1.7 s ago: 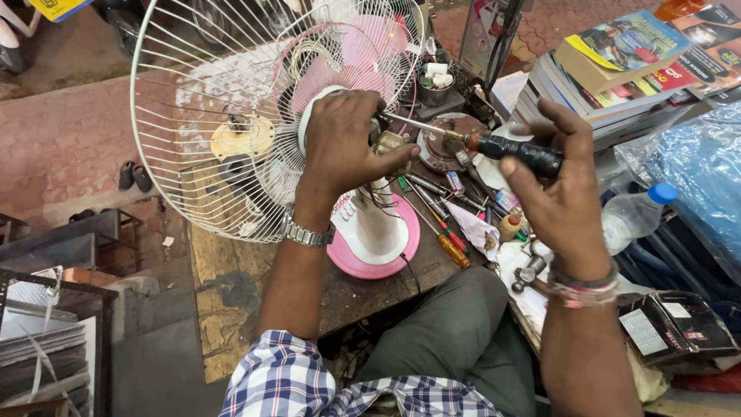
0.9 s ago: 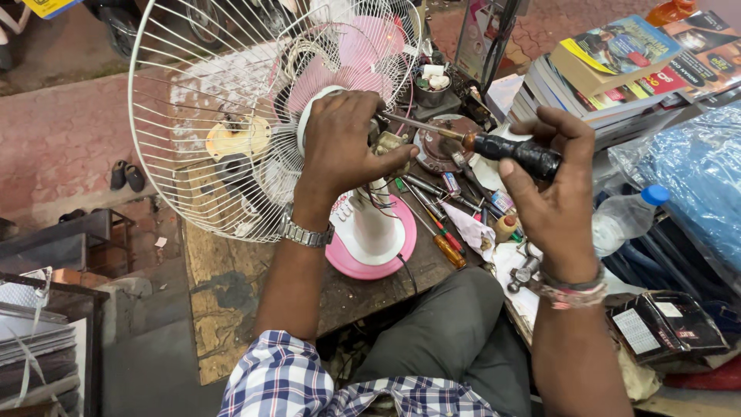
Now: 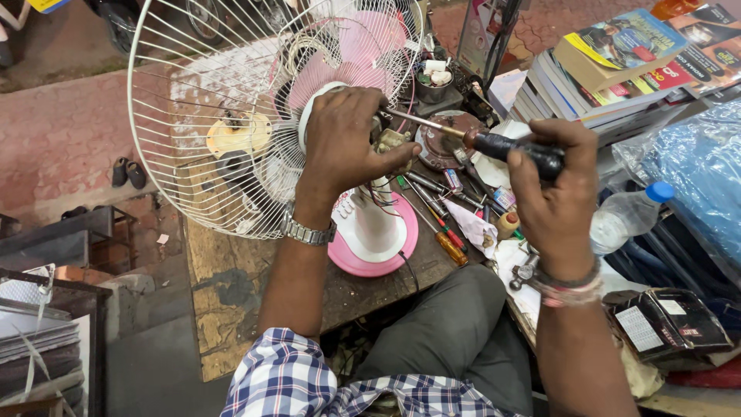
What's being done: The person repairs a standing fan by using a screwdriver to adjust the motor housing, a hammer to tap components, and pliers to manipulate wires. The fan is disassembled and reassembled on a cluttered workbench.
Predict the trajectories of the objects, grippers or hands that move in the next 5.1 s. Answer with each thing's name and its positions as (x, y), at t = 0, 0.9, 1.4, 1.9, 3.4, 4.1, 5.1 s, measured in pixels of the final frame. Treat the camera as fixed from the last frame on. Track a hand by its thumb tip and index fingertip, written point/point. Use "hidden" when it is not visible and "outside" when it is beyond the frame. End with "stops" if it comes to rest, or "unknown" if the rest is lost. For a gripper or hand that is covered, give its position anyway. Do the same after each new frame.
left hand: (417, 148)/(380, 110) (418, 151)/(380, 107) (416, 151)/(379, 94) (417, 152)/(380, 94) (416, 151)/(380, 92) (416, 152)/(379, 89) (415, 151)/(376, 88)
right hand: (514, 148)/(540, 128) (525, 152)/(549, 128) (511, 159)/(542, 124) (515, 140)/(556, 113) (515, 146)/(560, 107) (509, 170)/(547, 128) (513, 154)/(540, 130)

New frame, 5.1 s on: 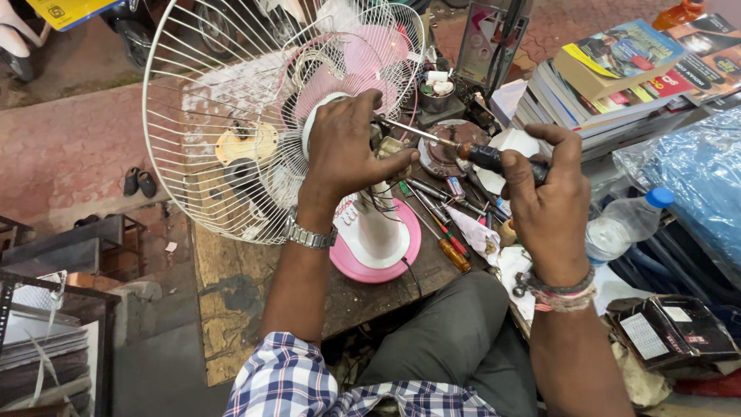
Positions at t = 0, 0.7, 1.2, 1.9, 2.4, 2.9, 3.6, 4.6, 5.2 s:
white table fan with pink base and wire guard: (307, 144) (308, 140) (305, 141) (308, 140) (306, 138) (305, 135) (352, 130) (352, 130) (338, 149)
large black-handled screwdriver: (467, 152) (463, 151) (462, 153) (456, 160) (456, 165) (459, 156) (476, 218) (438, 223) (441, 222)
left hand: (414, 156)/(376, 96) (414, 152)/(376, 88) (411, 148)/(374, 93) (416, 153)/(378, 91) (414, 150)/(372, 110) (415, 153)/(368, 116) (382, 156)/(343, 124) (209, 213)/(221, 199) (284, 156)/(282, 156)
right hand: (509, 159)/(535, 135) (482, 177)/(490, 144) (468, 169)/(478, 149) (467, 192)/(466, 151) (459, 188)/(467, 154) (464, 170)/(464, 160) (476, 229)/(485, 215) (438, 254)/(438, 233) (439, 250)/(438, 231)

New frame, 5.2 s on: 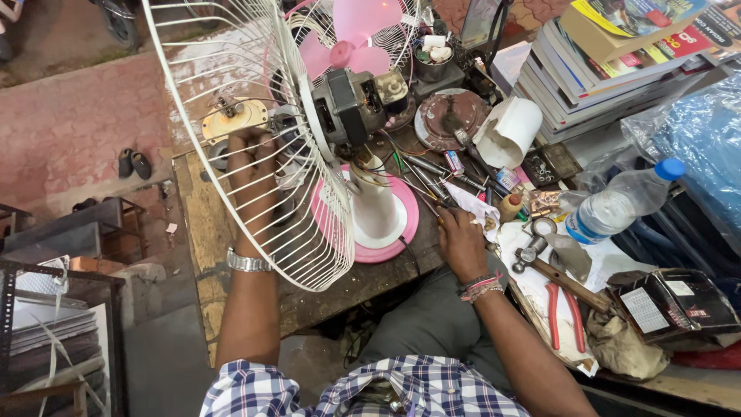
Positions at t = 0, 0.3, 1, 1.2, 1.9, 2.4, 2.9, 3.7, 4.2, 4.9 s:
white table fan with pink base and wire guard: (322, 132) (319, 132) (318, 135) (316, 135) (319, 134) (327, 131) (329, 127) (311, 137) (305, 141) (297, 138)
ball-peen hammer with wooden handle: (559, 279) (559, 279) (559, 279) (559, 279) (559, 279) (559, 279) (559, 279) (550, 277) (483, 193) (332, 181)
left hand: (272, 138)/(271, 137) (277, 138)/(280, 135) (271, 126)/(268, 148) (269, 124)/(270, 137) (278, 122)/(290, 133) (272, 115)/(274, 129) (264, 119)/(267, 131) (270, 128)/(276, 139) stops
right hand: (441, 227)/(440, 207) (441, 228)/(439, 208) (445, 229)/(440, 210) (444, 230)/(440, 210) (442, 226)/(439, 212) (439, 238)/(435, 229) (454, 224)/(454, 215) (544, 288)/(556, 271) (499, 216)/(511, 179) (417, 185)/(407, 145)

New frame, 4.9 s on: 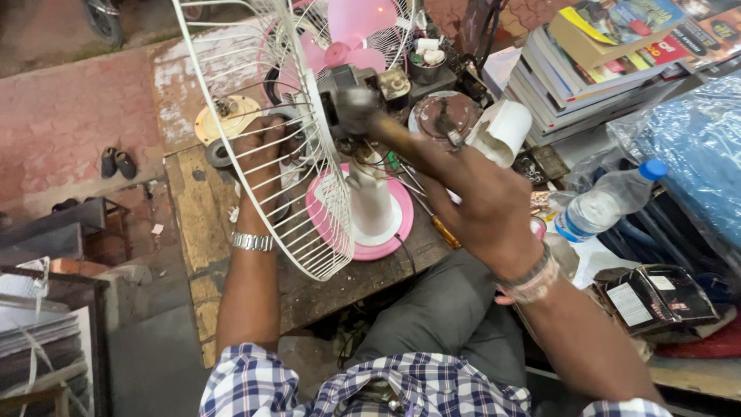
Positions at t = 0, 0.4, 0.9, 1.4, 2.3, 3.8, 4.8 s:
ball-peen hammer with wooden handle: (408, 145) (441, 230) (432, 245) (439, 244) (403, 183) (413, 268) (428, 223)
left hand: (281, 121)/(289, 130) (281, 113)/(282, 135) (289, 126)/(295, 128) (290, 114)/(293, 135) (294, 112)/(301, 127) (281, 108)/(287, 127) (292, 115)/(297, 130)
right hand: (431, 179)/(426, 138) (440, 252)/(450, 228) (434, 264)/(440, 244) (443, 263)/(445, 241) (414, 198)/(406, 198) (424, 279)/(421, 271) (447, 250)/(426, 207)

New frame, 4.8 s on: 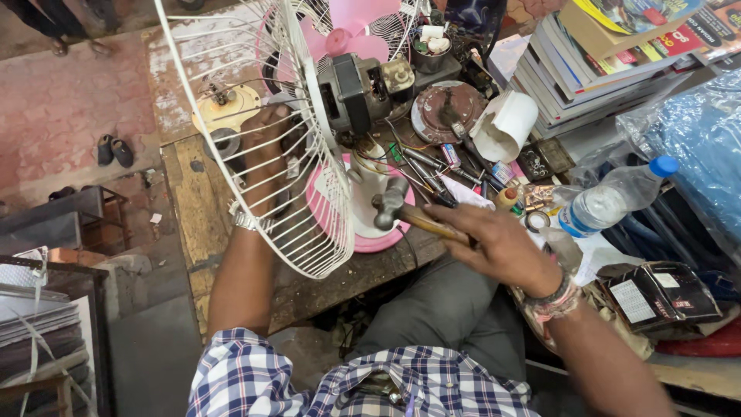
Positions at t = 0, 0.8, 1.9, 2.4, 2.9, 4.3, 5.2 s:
ball-peen hammer with wooden handle: (428, 222) (397, 211) (503, 27) (412, 9) (390, 8) (503, 156) (394, 167)
left hand: (285, 109)/(291, 125) (277, 106)/(286, 124) (273, 107)/(281, 119) (273, 105)/(284, 111) (277, 104)/(286, 108) (276, 104)/(291, 127) (283, 111)/(287, 120)
right hand: (448, 249)/(426, 205) (417, 208)/(407, 206) (512, 53)/(518, 22) (429, 32)/(413, 5) (432, 24)/(432, 6) (493, 192)/(517, 158) (422, 175)/(396, 158)

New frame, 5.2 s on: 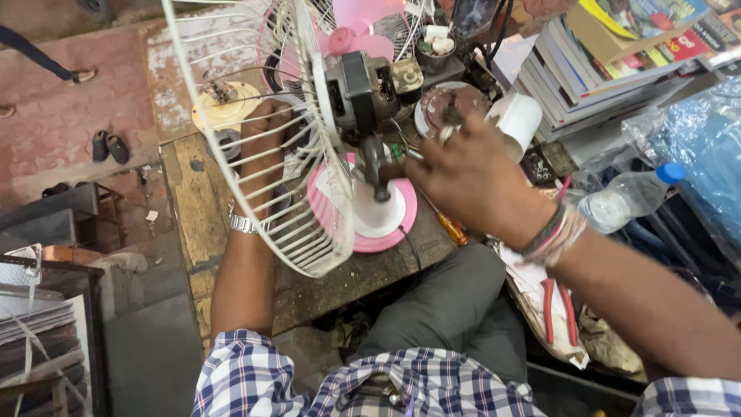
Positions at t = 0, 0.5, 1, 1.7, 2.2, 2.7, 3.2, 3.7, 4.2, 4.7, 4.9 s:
ball-peen hammer with wooden handle: (403, 169) (428, 251) (439, 246) (436, 248) (435, 248) (435, 248) (461, 228) (458, 104) (466, 120) (482, 110) (489, 151)
left hand: (290, 110)/(293, 119) (296, 111)/(298, 113) (291, 112)/(293, 119) (270, 95)/(293, 122) (270, 96)/(291, 124) (275, 101)/(291, 120) (270, 98)/(288, 130) (278, 110)/(287, 121) (288, 116)/(289, 114) (269, 104)/(285, 121) (282, 105)/(290, 129)
right hand: (431, 177)/(405, 159) (440, 263)/(436, 245) (451, 256)/(444, 254) (448, 258)/(442, 255) (447, 259)/(440, 253) (447, 258)/(441, 255) (460, 246)/(462, 232) (446, 138)/(465, 87) (467, 159)/(489, 110) (486, 141)/(497, 101) (486, 180)/(501, 148)

